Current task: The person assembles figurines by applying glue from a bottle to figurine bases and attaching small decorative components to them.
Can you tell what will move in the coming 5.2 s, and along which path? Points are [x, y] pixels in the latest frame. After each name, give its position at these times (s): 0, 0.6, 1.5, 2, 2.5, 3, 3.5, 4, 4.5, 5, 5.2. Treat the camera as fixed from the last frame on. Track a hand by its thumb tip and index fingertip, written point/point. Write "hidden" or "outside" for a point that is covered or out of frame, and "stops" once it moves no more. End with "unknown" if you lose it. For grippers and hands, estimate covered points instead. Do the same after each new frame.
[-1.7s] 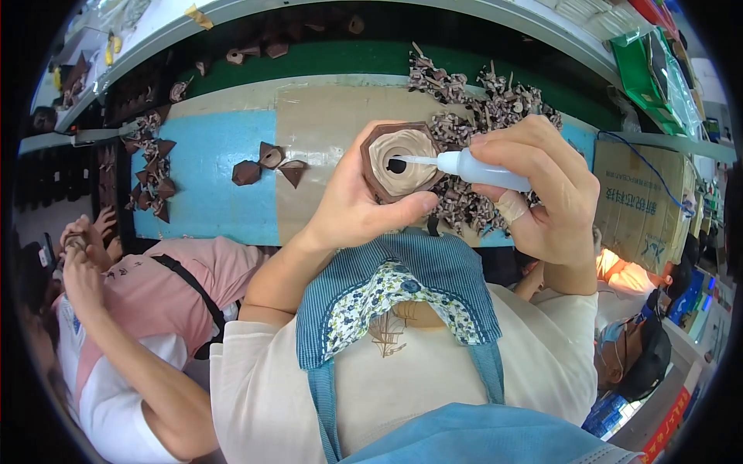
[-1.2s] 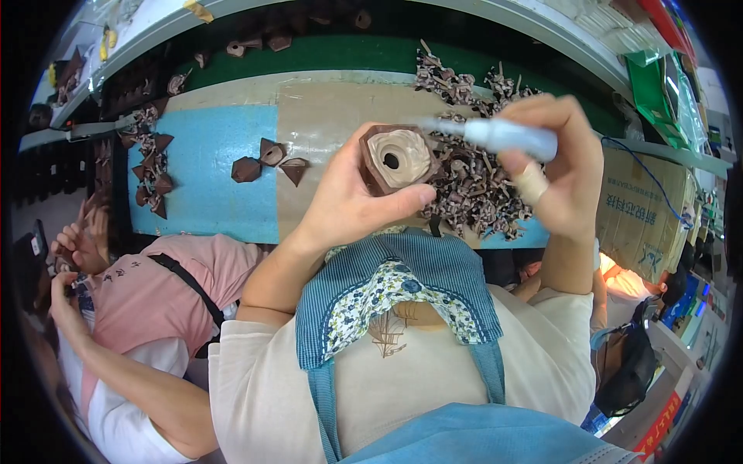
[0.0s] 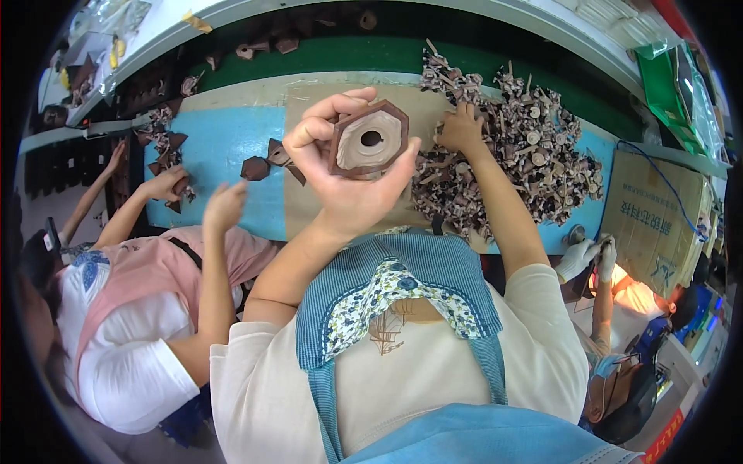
white glue bottle: hidden hidden hidden hidden hidden hidden hidden outside outside [504, 106] [491, 163]
brown faceted figurine base: [369, 140] [342, 144] [398, 227] [369, 241] [419, 230] [408, 216] [180, 125] stops
small warrior figurine: hidden [435, 134] [460, 212] [434, 242] [446, 200] [427, 205] [192, 121] stops
brown faceted figurine base: hidden hidden hidden hidden hidden hidden hidden hidden [335, 80] [382, 105] [391, 152]
left hand: [417, 146]/[340, 128] [383, 179]/[353, 110] [437, 250]/[439, 169] [431, 261]/[436, 187] [440, 255]/[450, 184] [426, 236]/[434, 181] [265, 89]/[272, 96] [306, 43]/[290, 49] [333, 103]/[314, 88] [387, 117]/[379, 91] [413, 183]/[403, 127]
right hand: [440, 138]/[450, 120] [421, 144]/[427, 113] [450, 223]/[454, 201] [439, 248]/[436, 232] [444, 227]/[438, 186] [425, 193]/[393, 150] [436, 102]/[435, 83] [465, 34]/[463, 24] outside [500, 115]/[502, 88] [486, 177]/[495, 144]

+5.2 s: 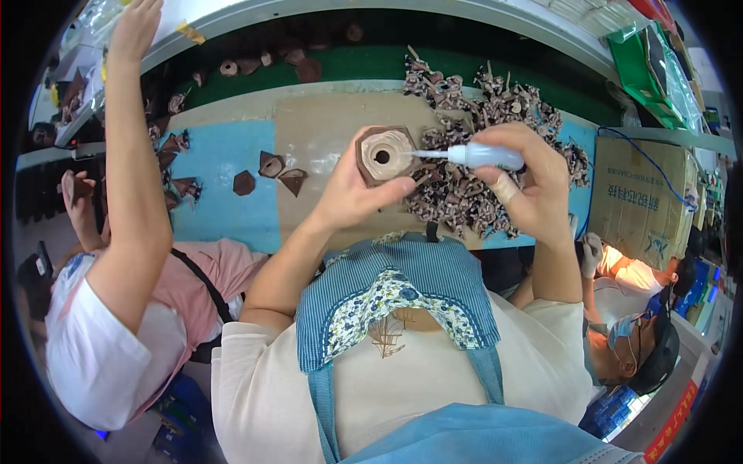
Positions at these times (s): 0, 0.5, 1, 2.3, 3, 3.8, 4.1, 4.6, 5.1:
white glue bottle: [483, 155] [476, 212] [475, 192] hidden hidden hidden hidden hidden hidden
brown faceted figurine base: [385, 155] [364, 291] [354, 199] [393, 125] [366, 270] [469, 205] [434, 186] [349, 230] [397, 234]
small warrior figurine: hidden hidden hidden hidden [430, 187] [430, 182] [438, 179] [454, 198] [451, 228]
left hand: [410, 183]/[395, 131] [430, 239]/[417, 171] [425, 225]/[408, 162] [410, 153]/[331, 142] [404, 210]/[380, 128] [425, 206]/[392, 156] [419, 209]/[386, 143] [439, 235]/[429, 155] [446, 250]/[446, 178]
right hand: [480, 169]/[485, 137] [479, 228]/[478, 202] [472, 205]/[477, 182] [424, 146]/[434, 129] [450, 197]/[385, 144] [427, 205]/[431, 178] [425, 197]/[434, 169] [451, 208]/[447, 192] [454, 242]/[460, 222]

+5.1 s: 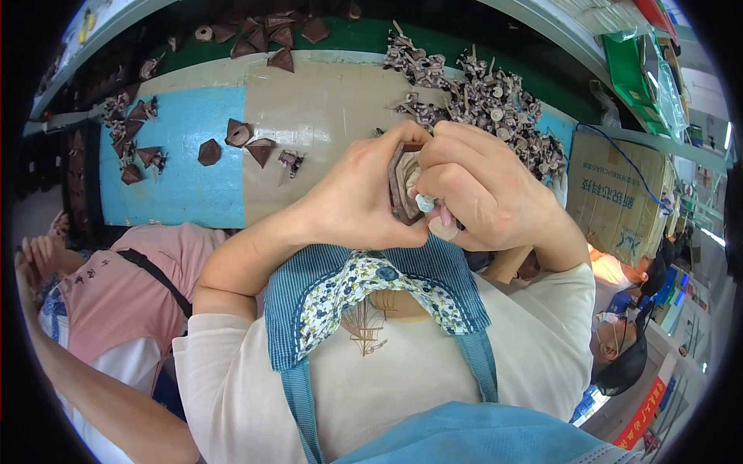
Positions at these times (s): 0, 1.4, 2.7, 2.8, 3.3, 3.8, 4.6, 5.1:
white glue bottle: hidden hidden [478, 154] [476, 161] [466, 159] [482, 18] hidden hidden
brown faceted figurine base: [405, 182] [144, 109] [144, 109] [144, 109] [144, 109] [144, 109] hidden hidden
small warrior figurine: [430, 203] [161, 110] [161, 110] [161, 110] [161, 110] [161, 110] hidden hidden
brown faceted figurine base: [281, 59] [281, 59] [384, 141] [385, 149] [381, 146] [341, 116] [323, 56] [335, 44]
left hand: [426, 225]/[430, 148] [210, 103]/[219, 101] [421, 189]/[390, 101] [424, 196]/[393, 110] [423, 191]/[391, 111] [373, 152]/[335, 84] [363, 69]/[298, 36] [395, 54]/[299, 33]
right hand: [436, 215]/[446, 193] [421, 87]/[425, 62] [477, 172]/[489, 133] [476, 181]/[487, 145] [475, 177]/[477, 147] [477, 16]/[480, 2] [395, 76]/[388, 58] [401, 68]/[396, 53]

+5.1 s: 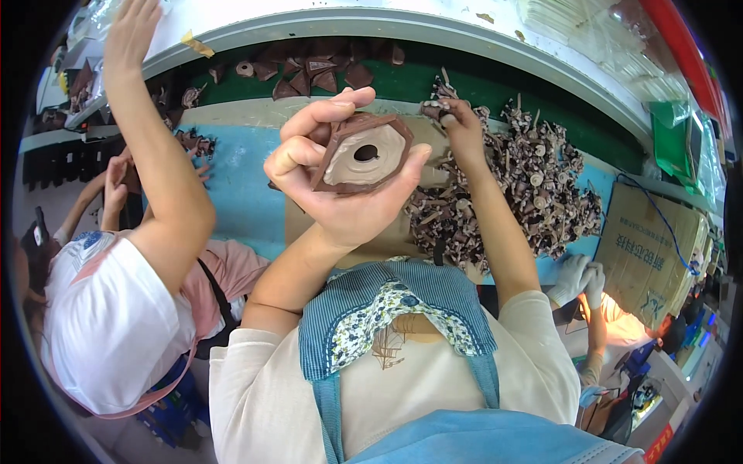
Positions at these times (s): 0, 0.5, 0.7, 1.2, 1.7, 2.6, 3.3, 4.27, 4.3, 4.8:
white glue bottle: hidden hidden hidden hidden hidden hidden hidden outside outside [498, 239]
brown faceted figurine base: [363, 154] [374, 213] [390, 246] [379, 234] [398, 250] [422, 283] [299, 163] hidden hidden hidden
small warrior figurine: [439, 111] [471, 224] [461, 247] [449, 263] [475, 259] [438, 311] [291, 138] hidden hidden hidden
brown faceted figurine base: hidden hidden hidden hidden hidden hidden hidden [341, 113] [344, 116] [403, 212]
left hand: [428, 155]/[325, 148] [409, 263]/[375, 167] [436, 295]/[397, 217] [434, 267]/[406, 220] [437, 304]/[416, 224] [434, 321]/[447, 256] [286, 159]/[299, 150] [352, 117]/[332, 104] [356, 121]/[337, 107] [431, 255]/[413, 177]
right hand: [444, 123]/[439, 105] [484, 231]/[465, 194] [470, 258]/[462, 225] [433, 275]/[452, 247] [457, 277]/[473, 245] [447, 314]/[448, 310] [470, 178]/[456, 136] outside outside [494, 253]/[503, 225]

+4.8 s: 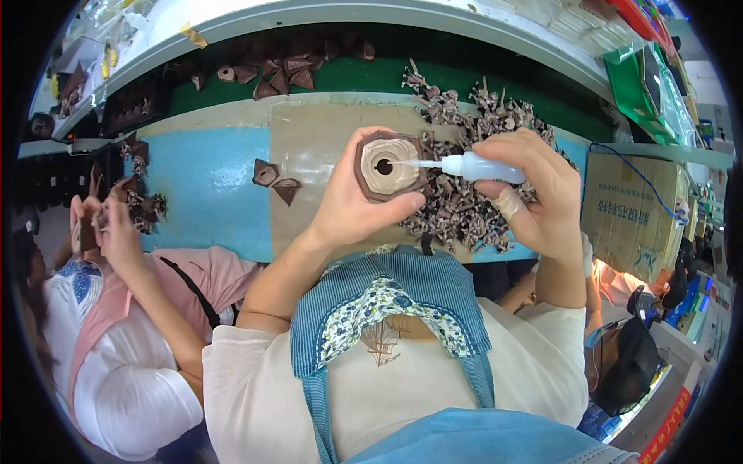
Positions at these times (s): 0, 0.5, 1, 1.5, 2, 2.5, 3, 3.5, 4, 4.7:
white glue bottle: [482, 168] [477, 208] [475, 40] hidden hidden hidden hidden hidden hidden hidden
brown faceted figurine base: [389, 166] [403, 198] [360, 179] [320, 132] [357, 120] [326, 128] [338, 161] [416, 179] [411, 197] [398, 194]
small warrior figurine: hidden hidden hidden hidden [433, 100] [431, 102] [466, 139] [481, 187] [437, 205] [426, 171]
left hand: [421, 204]/[395, 135] [436, 240]/[411, 163] [381, 215]/[361, 155] [345, 161]/[302, 104] [403, 122]/[329, 105] [394, 117]/[288, 125] [417, 140]/[282, 159] [449, 206]/[413, 143] [431, 200]/[399, 160] [427, 228]/[414, 166]
right hand: [480, 185]/[484, 151] [485, 224]/[484, 199] [459, 43]/[463, 22] [417, 21]/[431, 8] [424, 126]/[435, 108] [432, 112]/[426, 100] [479, 142]/[457, 117] [462, 198]/[476, 161] [428, 216]/[439, 189] [426, 192]/[426, 165]

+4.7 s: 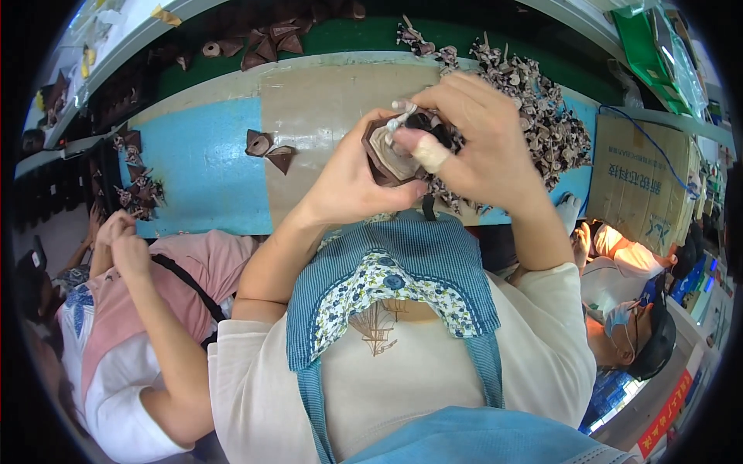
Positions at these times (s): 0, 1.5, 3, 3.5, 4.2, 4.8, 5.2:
white glue bottle: hidden [462, 34] hidden hidden hidden hidden outside
brown faceted figurine base: [258, 143] [349, 92] [288, 97] [406, 89] [537, 110] [398, 80] [389, 41]
heap of small figurines: [522, 128] [522, 128] [522, 128] [522, 128] [498, 144] [383, 150] [377, 139]
left hand: [425, 188]/[408, 121] [368, 113]/[344, 57] [322, 128]/[263, 58] [434, 114]/[402, 61] [530, 124]/[545, 102] [401, 103]/[413, 79] [397, 56]/[394, 31]
right hand: [422, 148]/[419, 119] [442, 36]/outside outside [550, 164]/[560, 164] [515, 175]/[539, 184] [404, 159]/[446, 154] [462, 138]/[485, 103]

